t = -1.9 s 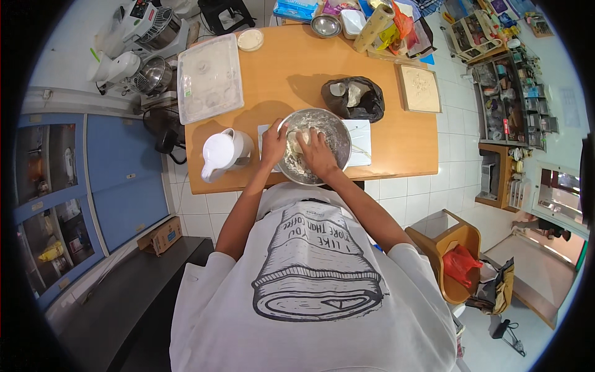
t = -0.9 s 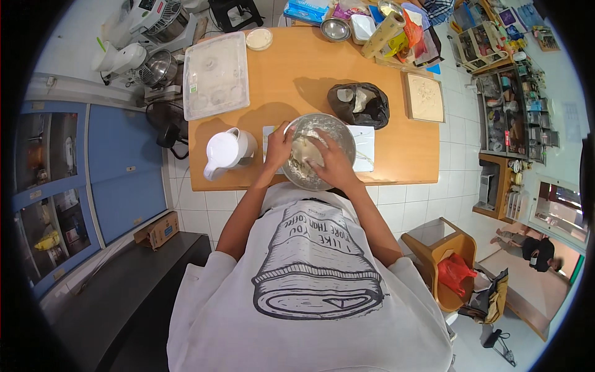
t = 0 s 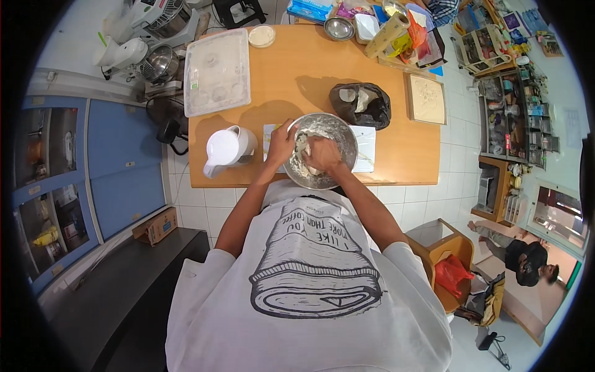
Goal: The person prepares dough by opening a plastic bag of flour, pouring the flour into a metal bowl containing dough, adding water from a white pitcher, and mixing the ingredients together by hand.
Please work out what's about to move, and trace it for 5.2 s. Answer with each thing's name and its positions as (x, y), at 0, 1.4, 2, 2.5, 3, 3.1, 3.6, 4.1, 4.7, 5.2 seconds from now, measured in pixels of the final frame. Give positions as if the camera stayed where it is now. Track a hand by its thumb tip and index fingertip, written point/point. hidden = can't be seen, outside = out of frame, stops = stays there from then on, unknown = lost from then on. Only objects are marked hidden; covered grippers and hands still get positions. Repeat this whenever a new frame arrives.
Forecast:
lump of dough: (310, 153) (320, 148) (313, 142) (319, 158) (315, 148) (313, 147) (311, 159) (306, 152) stops
right hand: (305, 155)/(310, 144) (320, 150)/(332, 139) (304, 141)/(313, 120) (323, 177)/(320, 148) (304, 152)/(310, 137) (303, 147)/(310, 136) (309, 170)/(311, 151) (298, 152)/(304, 143) (300, 161)/(303, 150) (301, 156)/(304, 144)

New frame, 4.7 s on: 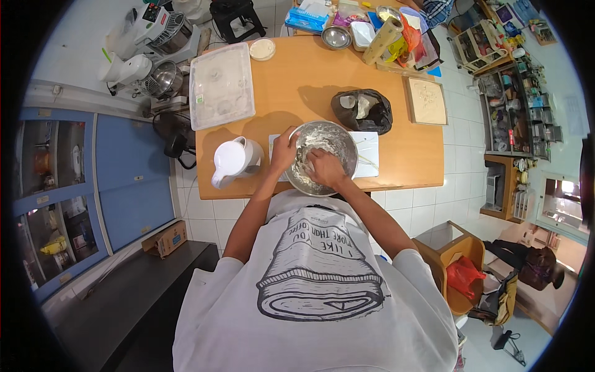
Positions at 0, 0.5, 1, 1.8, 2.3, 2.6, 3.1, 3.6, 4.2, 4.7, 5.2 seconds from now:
lump of dough: (314, 163) (312, 163) (310, 161) (315, 165) (318, 160) (314, 159) (321, 145) (320, 162) (315, 156) (312, 153) (310, 162)
left hand: (300, 133)/(298, 129) (299, 133)/(298, 130) (300, 133)/(299, 130) (303, 134)/(301, 132) (298, 132)/(297, 129) (299, 133)/(298, 129) (297, 133)/(295, 130) (297, 131)/(295, 125) (291, 143)/(290, 136) (290, 138)/(287, 130) (219, 163)/(215, 162)
right hand: (306, 169)/(308, 158) (306, 164)/(308, 152) (300, 163)/(305, 157) (306, 161)/(309, 149) (314, 168)/(315, 143) (304, 171)/(307, 147) (323, 152)/(332, 138) (325, 162)/(329, 148) (314, 167)/(313, 146) (310, 156)/(316, 137) (305, 160)/(305, 150)

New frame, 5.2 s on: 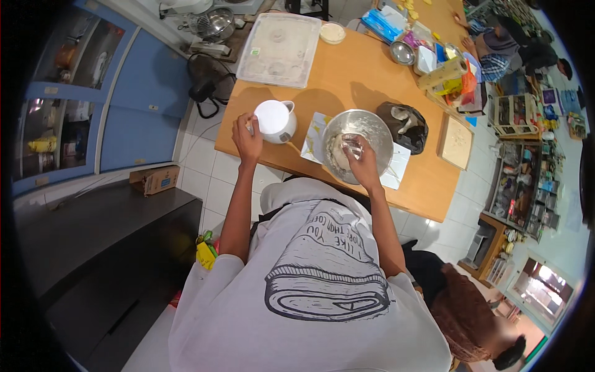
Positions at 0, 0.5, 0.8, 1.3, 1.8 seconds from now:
white lidded pitcher: (274, 121) (278, 122) (281, 119) (301, 110) (312, 111)
left hand: (255, 118)/(251, 116) (261, 113)/(259, 121) (266, 105)/(256, 121) (303, 89)/(282, 91) (322, 91)/(295, 90)
right hand: (344, 148)/(346, 139) (328, 141)/(326, 135) (350, 143)/(347, 138) (367, 149)/(366, 143) (365, 148)/(362, 143)

